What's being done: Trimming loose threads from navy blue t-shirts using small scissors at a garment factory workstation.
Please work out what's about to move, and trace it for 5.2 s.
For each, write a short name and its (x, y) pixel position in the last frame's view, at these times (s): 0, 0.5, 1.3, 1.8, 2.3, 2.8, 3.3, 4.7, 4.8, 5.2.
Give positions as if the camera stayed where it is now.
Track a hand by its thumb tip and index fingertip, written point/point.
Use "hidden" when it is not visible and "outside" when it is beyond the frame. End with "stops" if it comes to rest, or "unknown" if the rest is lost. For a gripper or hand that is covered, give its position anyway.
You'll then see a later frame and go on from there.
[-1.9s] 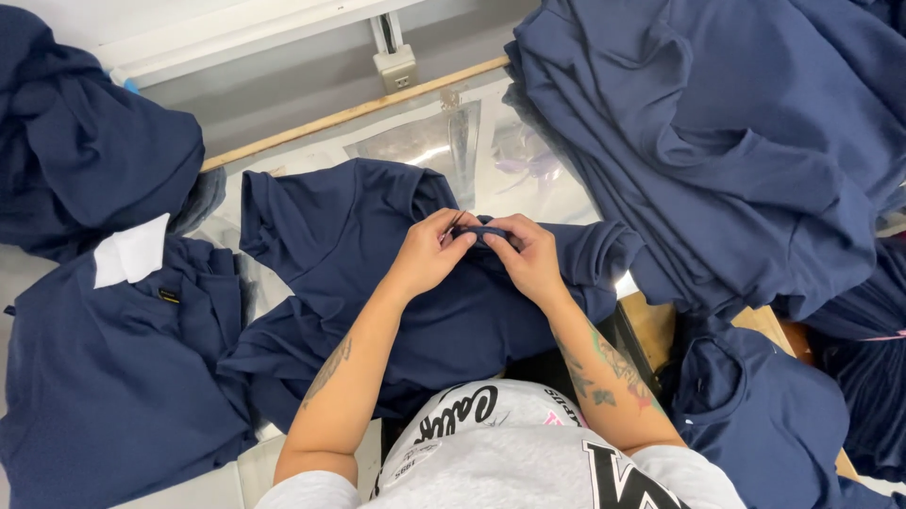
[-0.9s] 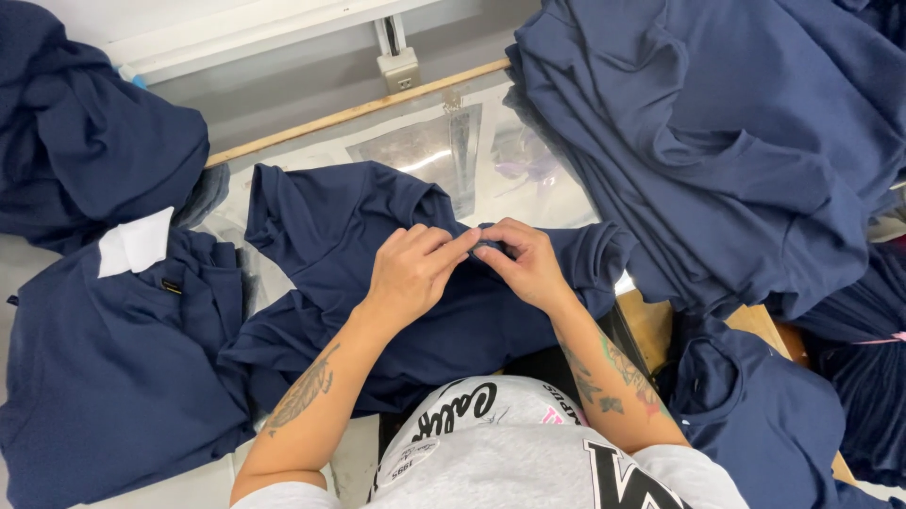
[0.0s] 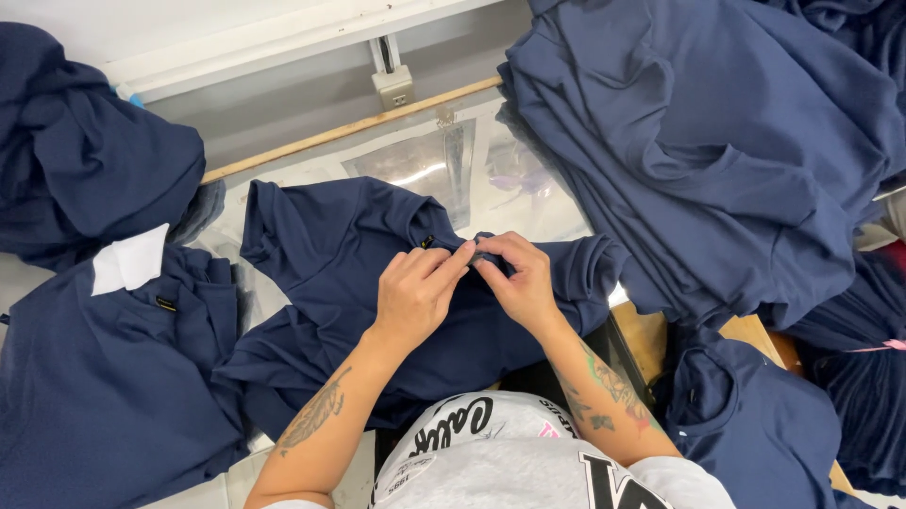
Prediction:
navy blue t-shirt: (425, 332) (391, 302) (391, 278) (391, 270) (400, 301) (397, 311) (396, 300) (392, 292) stops
small dark thread snips: hidden (455, 267) (457, 267) (455, 271) (454, 265) (477, 263) (446, 259) (447, 248) (440, 246) (446, 253)
left hand: (463, 267)/(471, 248) (477, 264)/(471, 246) (476, 254)/(478, 250) (463, 263)/(466, 262) (471, 254)/(474, 247) (470, 261)/(474, 257) (461, 247)/(463, 244) (465, 250)/(465, 229) (458, 242)/(463, 232) (469, 251)/(468, 242)
right hand: (476, 257)/(474, 251) (479, 249)/(481, 243) (494, 251)/(496, 246) (483, 256)/(484, 252) (487, 246)/(488, 242) (476, 254)/(478, 250) (484, 248)/(482, 241) (483, 249)/(478, 240) (483, 249)/(477, 240) (480, 250)/(473, 245)

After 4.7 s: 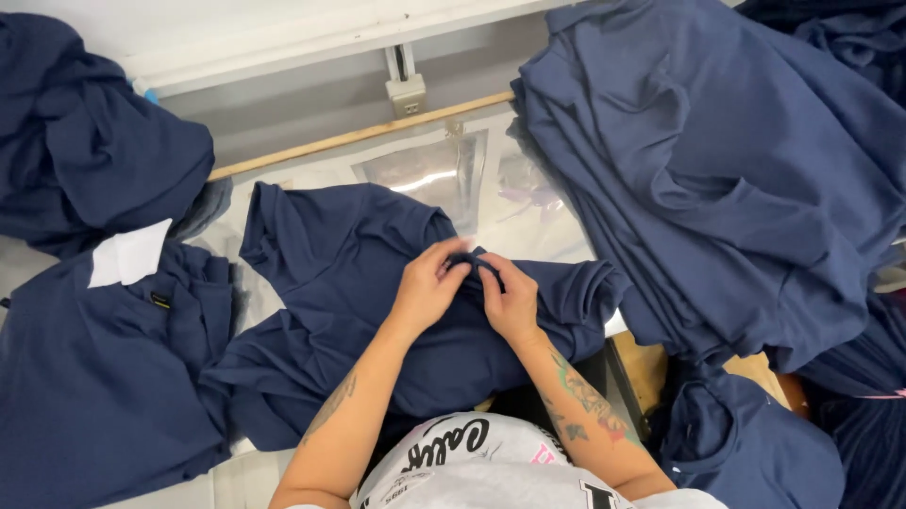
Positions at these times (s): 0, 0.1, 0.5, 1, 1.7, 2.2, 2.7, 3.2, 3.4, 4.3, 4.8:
small dark thread snips: (449, 263) (441, 260) (447, 267) (445, 274) (474, 284) (447, 278) (443, 266) (443, 263) (436, 256) (442, 272) (456, 270)
left hand: (467, 266)/(468, 245) (460, 257)/(466, 248) (470, 267)/(470, 259) (462, 272)/(470, 261) (468, 275)/(471, 270) (467, 268)/(468, 263) (461, 258)/(463, 254) (470, 268)/(463, 239) (458, 262)/(455, 239) (466, 266)/(454, 251) (466, 265)/(465, 262)

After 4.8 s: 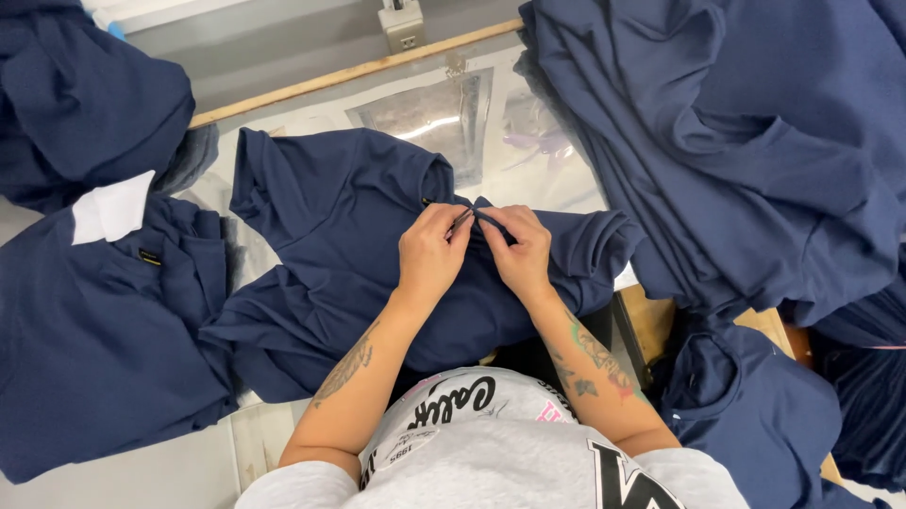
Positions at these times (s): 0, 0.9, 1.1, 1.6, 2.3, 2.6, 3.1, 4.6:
small dark thread snips: (459, 222) (445, 216) (465, 223) (427, 196) (478, 213) (482, 213) (450, 226) hidden
left hand: (469, 216)/(468, 213) (465, 216)/(465, 212) (472, 218)/(475, 215) (462, 204)/(462, 201) (473, 223)/(474, 202) (478, 223)/(480, 203) (484, 227)/(469, 197) (491, 226)/(490, 225)

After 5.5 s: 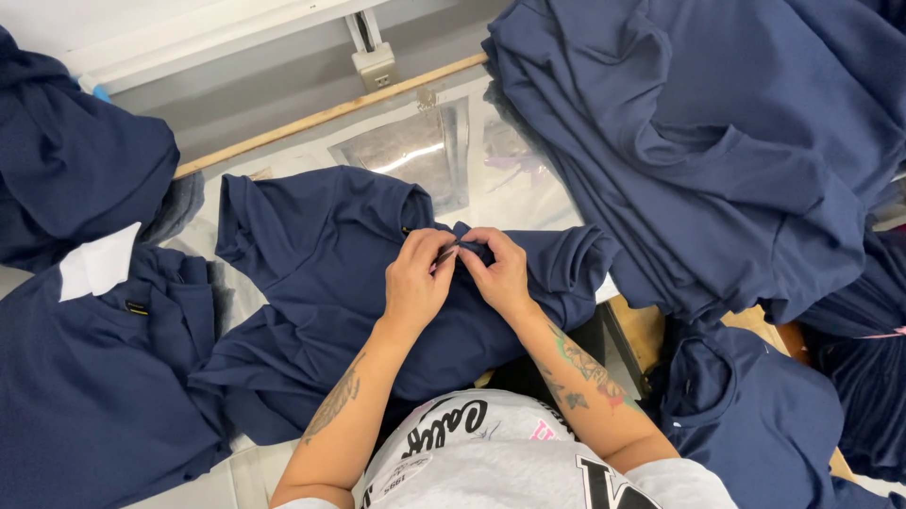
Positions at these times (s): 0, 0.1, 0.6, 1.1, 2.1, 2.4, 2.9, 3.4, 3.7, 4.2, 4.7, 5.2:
navy blue t-shirt: (378, 291) (378, 293) (533, 255) (366, 247) (387, 292) (375, 293) (372, 292) (380, 294) stops
small dark thread snips: (443, 256) (441, 256) (420, 246) (436, 255) (440, 258) (441, 259) (420, 258) (429, 255) (435, 255) (435, 256) (453, 257) (463, 254)
left hand: (455, 244)/(454, 238) (452, 248)/(452, 245) (429, 243)/(436, 227) (449, 247)/(455, 237) (473, 279)/(466, 298) (456, 254)/(450, 241) (441, 259)/(430, 236) (447, 250)/(441, 233) (447, 245)/(456, 240) (453, 248)/(459, 237) (460, 250)/(467, 241) (458, 252)/(462, 245)
right hand: (458, 247)/(465, 239) (456, 249)/(464, 240) (441, 250)/(452, 231) (463, 253)/(470, 244) (454, 253)/(454, 242) (455, 256)/(456, 243) (457, 264)/(460, 229) (468, 249)/(480, 201) (475, 246)/(481, 213) (481, 241)/(485, 212) (483, 238)/(487, 214) (478, 239)/(471, 229)

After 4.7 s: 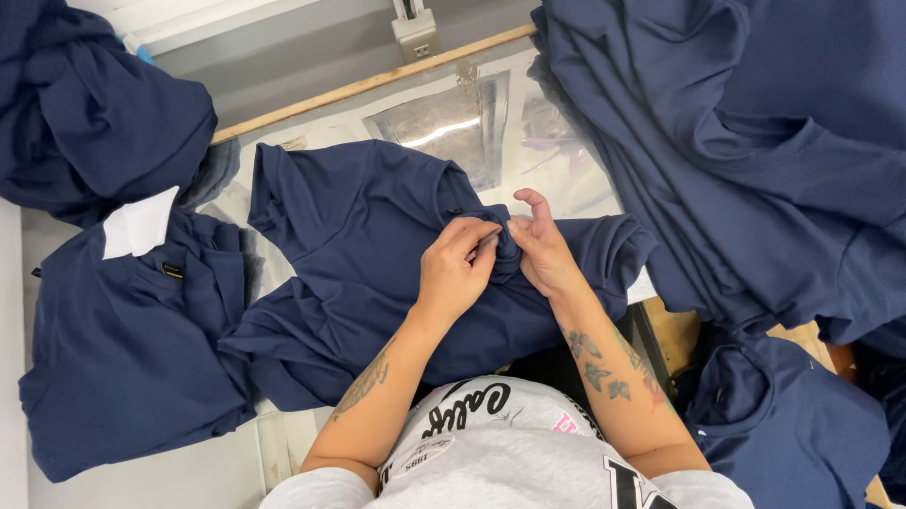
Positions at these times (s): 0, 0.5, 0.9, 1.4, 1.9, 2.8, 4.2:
small dark thread snips: (483, 243) (494, 241) (502, 238) (474, 239) (506, 244) (477, 229) hidden
right hand: (515, 224)/(521, 199) (510, 225)/(504, 214) (501, 227)/(497, 219) (511, 224)/(507, 215) (503, 228)/(512, 221) (510, 225)/(532, 226) (518, 224)/(534, 222)

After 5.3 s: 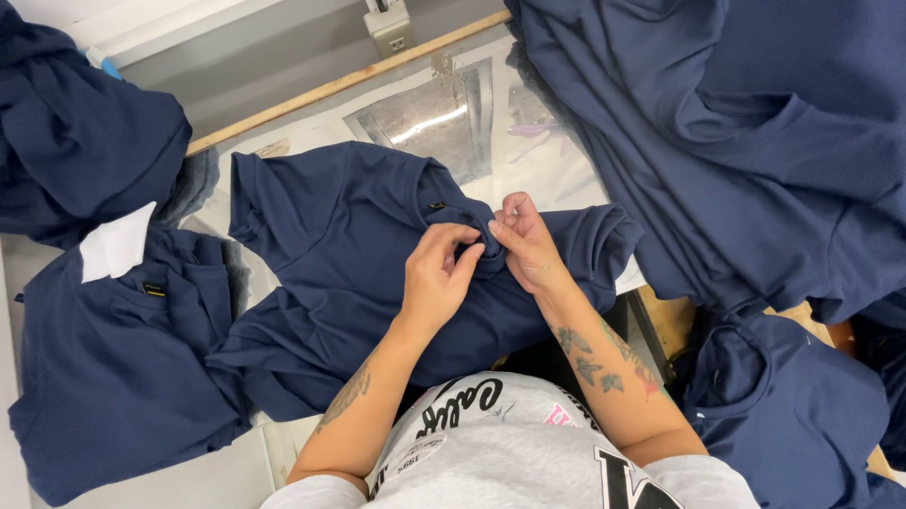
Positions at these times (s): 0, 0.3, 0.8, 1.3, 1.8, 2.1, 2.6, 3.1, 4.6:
small dark thread snips: (460, 252) (473, 249) (450, 241) (452, 243) (448, 236) (456, 235) (477, 243) (446, 239) (477, 236)
left hand: (481, 246)/(475, 229) (474, 240)/(477, 235) (477, 253)/(477, 254) (475, 242)/(469, 227) (465, 226)/(457, 225) (468, 223)/(467, 220) (468, 232)/(471, 229) stops
right hand: (492, 221)/(511, 214) (490, 223)/(513, 217) (492, 218)/(511, 211) (494, 221)/(507, 211) (474, 235)/(476, 216) (479, 229)/(476, 216) (481, 229)/(477, 216) (482, 226)/(472, 216) (481, 229)/(473, 224)

